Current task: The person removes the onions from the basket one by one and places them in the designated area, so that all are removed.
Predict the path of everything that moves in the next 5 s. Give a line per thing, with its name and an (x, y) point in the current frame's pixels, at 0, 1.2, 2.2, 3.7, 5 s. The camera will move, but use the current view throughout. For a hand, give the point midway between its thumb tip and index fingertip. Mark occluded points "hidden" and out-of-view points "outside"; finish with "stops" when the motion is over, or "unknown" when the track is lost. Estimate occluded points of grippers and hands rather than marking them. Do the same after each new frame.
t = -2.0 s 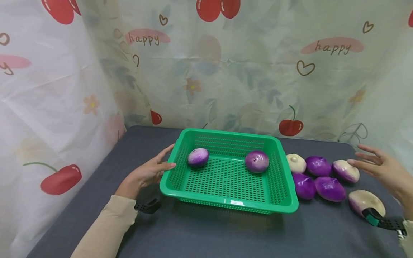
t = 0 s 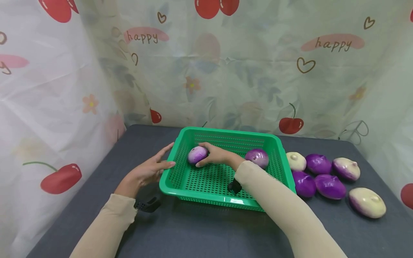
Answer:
purple onion with pale underside: (198, 156) (210, 131) (310, 142) (314, 212) (310, 214)
right hand: (198, 153) (211, 128) (308, 140) (306, 206) (304, 205)

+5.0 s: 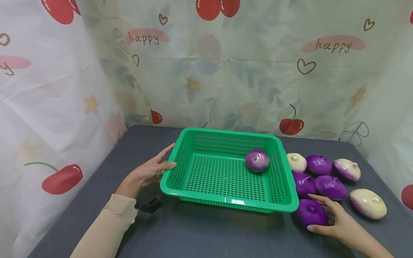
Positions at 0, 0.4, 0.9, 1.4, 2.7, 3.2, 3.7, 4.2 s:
cream onion with purple underside: (257, 161) (257, 161) (257, 161) (257, 161) (253, 167) (253, 145) (276, 139) (311, 150)
right hand: (305, 206) (308, 195) (293, 148) (254, 133) (245, 167) (247, 146) (268, 137) (305, 146)

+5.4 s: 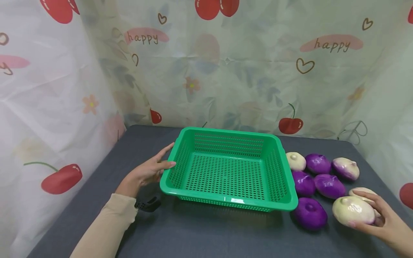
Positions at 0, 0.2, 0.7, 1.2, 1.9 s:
cream onion with purple underside: (353, 212) (351, 216) (344, 221) stops
right hand: (345, 202) (343, 208) (339, 213) stops

